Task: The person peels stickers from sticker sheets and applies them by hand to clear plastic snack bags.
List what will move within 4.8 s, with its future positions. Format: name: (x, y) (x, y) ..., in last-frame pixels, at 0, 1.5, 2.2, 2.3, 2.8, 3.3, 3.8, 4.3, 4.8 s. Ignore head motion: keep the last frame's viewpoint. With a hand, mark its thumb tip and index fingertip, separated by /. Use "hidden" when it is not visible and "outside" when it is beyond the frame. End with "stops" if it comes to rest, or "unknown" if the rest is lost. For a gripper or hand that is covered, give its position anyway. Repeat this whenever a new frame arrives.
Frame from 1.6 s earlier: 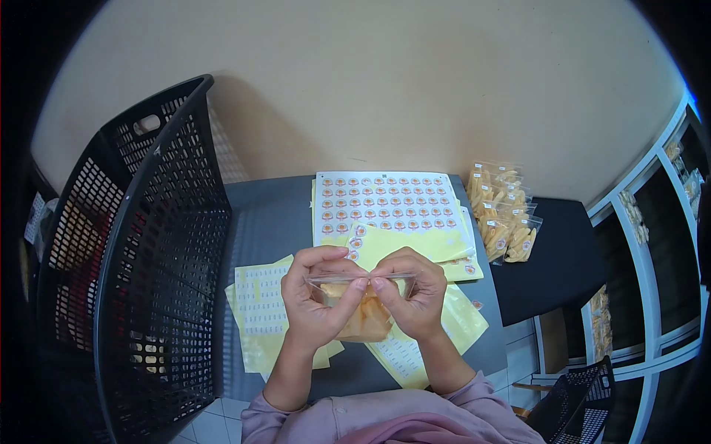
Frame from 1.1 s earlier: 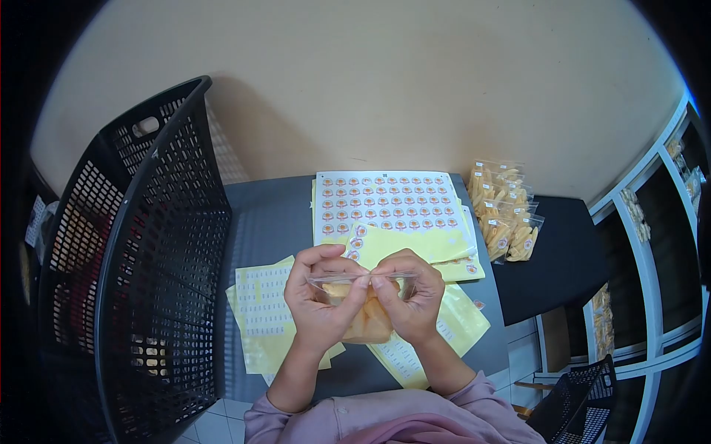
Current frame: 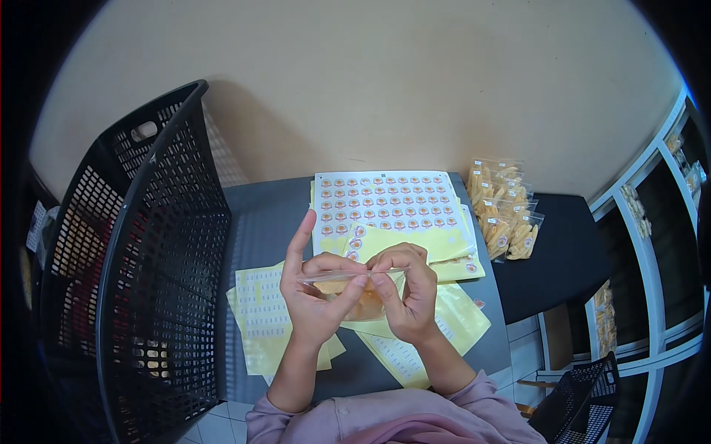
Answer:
clear bag of yellow snack sticks: (360, 297) (360, 289) (324, 332) (325, 341) (339, 337) (357, 333) (367, 325) (376, 320) (281, 264)
left hand: (363, 275)/(307, 214) (352, 273)/(301, 220) (310, 325)/(275, 304) (313, 328)/(283, 315) (335, 327)/(328, 319) (356, 319)/(352, 317) (354, 313)/(351, 313) (344, 306)/(339, 307) (267, 279)/(285, 251)
right hand: (371, 276)/(376, 270) (374, 271)/(376, 263) (338, 324)/(344, 309) (339, 326)/(345, 320) (351, 324)/(354, 323) (374, 320)/(376, 321) (386, 312)/(389, 313) (408, 305)/(419, 305) (391, 275)/(400, 246)

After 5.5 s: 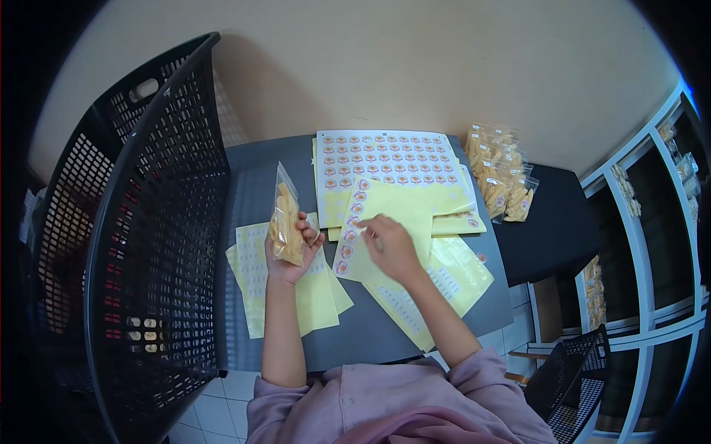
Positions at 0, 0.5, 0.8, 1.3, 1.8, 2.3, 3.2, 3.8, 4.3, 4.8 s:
clear bag of yellow snack sticks: (287, 220) (324, 230) (383, 267) (385, 272) (386, 272) (366, 238) (361, 225) (361, 224) (348, 223) (354, 222)
round logo sticker: (363, 184) (363, 184) (365, 181) (368, 176) (371, 171) (436, 169) (376, 240) (373, 240) (360, 234) (367, 234)
left hand: (278, 219)/(300, 215) (315, 225)/(343, 229) (368, 243)/(386, 247) (378, 245)/(392, 252) (377, 245)/(392, 255) (356, 233)/(369, 228) (350, 233)/(351, 218) (352, 235)/(350, 218) (354, 234)/(346, 212) (361, 237)/(348, 212)
right hand: (365, 238)/(361, 230) (368, 192)/(366, 187) (367, 187)/(367, 186) (370, 175)/(369, 173) (376, 171)/(375, 165) (433, 173)/(437, 173) (376, 250)/(381, 256) (374, 248)/(376, 254) (362, 265)/(362, 243) (363, 266)/(376, 227)

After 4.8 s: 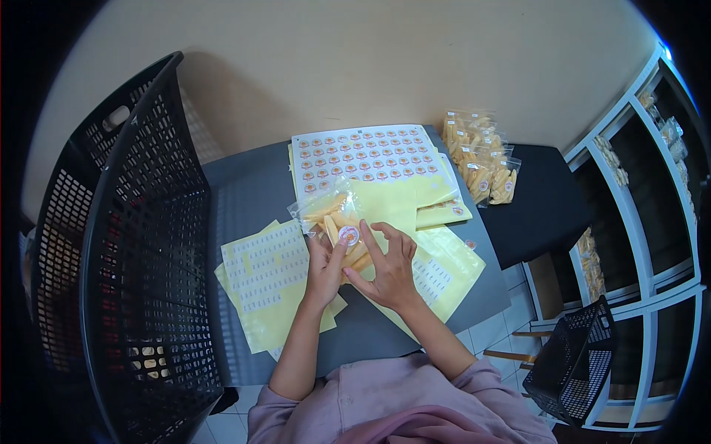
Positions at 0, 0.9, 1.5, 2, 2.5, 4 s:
clear bag of yellow snack sticks: (336, 225) (337, 244) (346, 242) (357, 249) (362, 251) (372, 253)
round logo sticker: (349, 235) (337, 255) (341, 250) (357, 256) (364, 257) hidden
left hand: (344, 239)/(329, 215) (335, 241)/(336, 229) (345, 240)/(347, 232) (363, 249)/(358, 236) (372, 254)/(364, 238) (386, 272)/(363, 230)
right hand: (349, 268)/(358, 228) (454, 244)/(456, 229) (428, 270)/(440, 251) (432, 266)/(440, 254) (435, 263)/(438, 257) (363, 244)/(374, 239)

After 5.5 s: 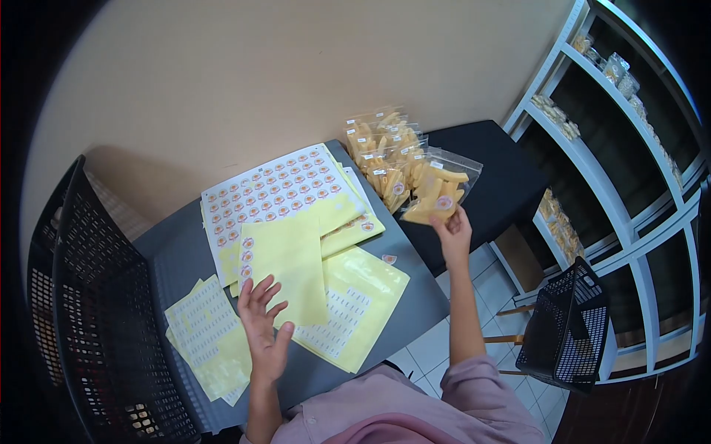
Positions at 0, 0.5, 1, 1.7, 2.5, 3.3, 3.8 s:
clear bag of yellow snack sticks: (440, 190) (402, 196) (401, 194) hidden hidden hidden hidden
clear bag of yellow snack sticks: hidden hidden hidden (131, 434) (138, 432) (86, 410) hidden
round logo sticker: (444, 202) (407, 203) (409, 202) hidden hidden hidden hidden
small white label sticker: (437, 165) (387, 181) (384, 180) hidden hidden hidden hidden
left hand: (293, 322)/(247, 278) (253, 335)/(226, 312) (259, 354)/(229, 336) outside outside outside outside
right hand: (428, 219)/(439, 203) (405, 219)/(417, 204) (405, 225)/(422, 203) (98, 248)/(77, 226) (122, 421)/(114, 404) (81, 398)/(83, 397) unknown

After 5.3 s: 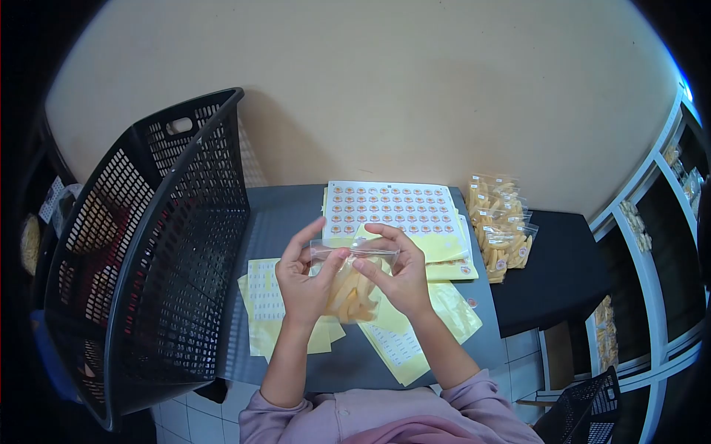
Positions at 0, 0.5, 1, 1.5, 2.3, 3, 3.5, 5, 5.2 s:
clear bag of yellow snack sticks: (353, 283) (359, 280) (361, 272) (361, 270) (360, 264) (356, 264) (360, 263) (373, 255) (368, 247)
left hand: (342, 250)/(335, 231) (352, 250)/(326, 212) (359, 249)/(353, 232) (361, 246)/(352, 223) (356, 241)/(341, 216) (350, 248)/(326, 202) (353, 249)/(329, 202) (340, 233)/(305, 189) (344, 234)/(314, 195)
right hand: (356, 264)/(366, 231) (367, 251)/(368, 236) (369, 249)/(370, 243) (368, 248)/(370, 240) (372, 238)/(374, 234) (370, 239)/(370, 236) (373, 240)/(373, 236) (403, 225)/(388, 224) (393, 229)/(400, 209)

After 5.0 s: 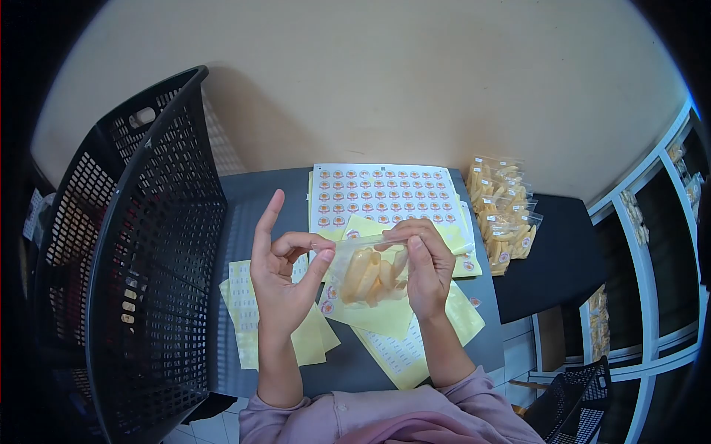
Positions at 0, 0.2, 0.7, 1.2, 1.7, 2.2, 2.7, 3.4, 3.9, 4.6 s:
clear bag of yellow snack sticks: (371, 272) (365, 264) (361, 268) (354, 270) (354, 270) (360, 272) (359, 273) (363, 277) (259, 270) (295, 283)
left hand: (331, 252)/(282, 195) (335, 252)/(294, 202) (347, 260)/(321, 224) (356, 262)/(350, 254) (356, 259)/(353, 256) (351, 260)/(347, 259) (352, 263)/(349, 259) (339, 266)/(336, 265) (249, 258)/(271, 250) (293, 266)/(338, 267)
right hand: (411, 239)/(391, 237) (400, 248)/(408, 222) (376, 258)/(379, 261) (371, 260)/(374, 257) (369, 261)/(373, 258) (371, 258)/(373, 257) (369, 262)/(371, 261) (385, 261)/(391, 259) (382, 252)/(383, 231) (359, 236)/(351, 230)

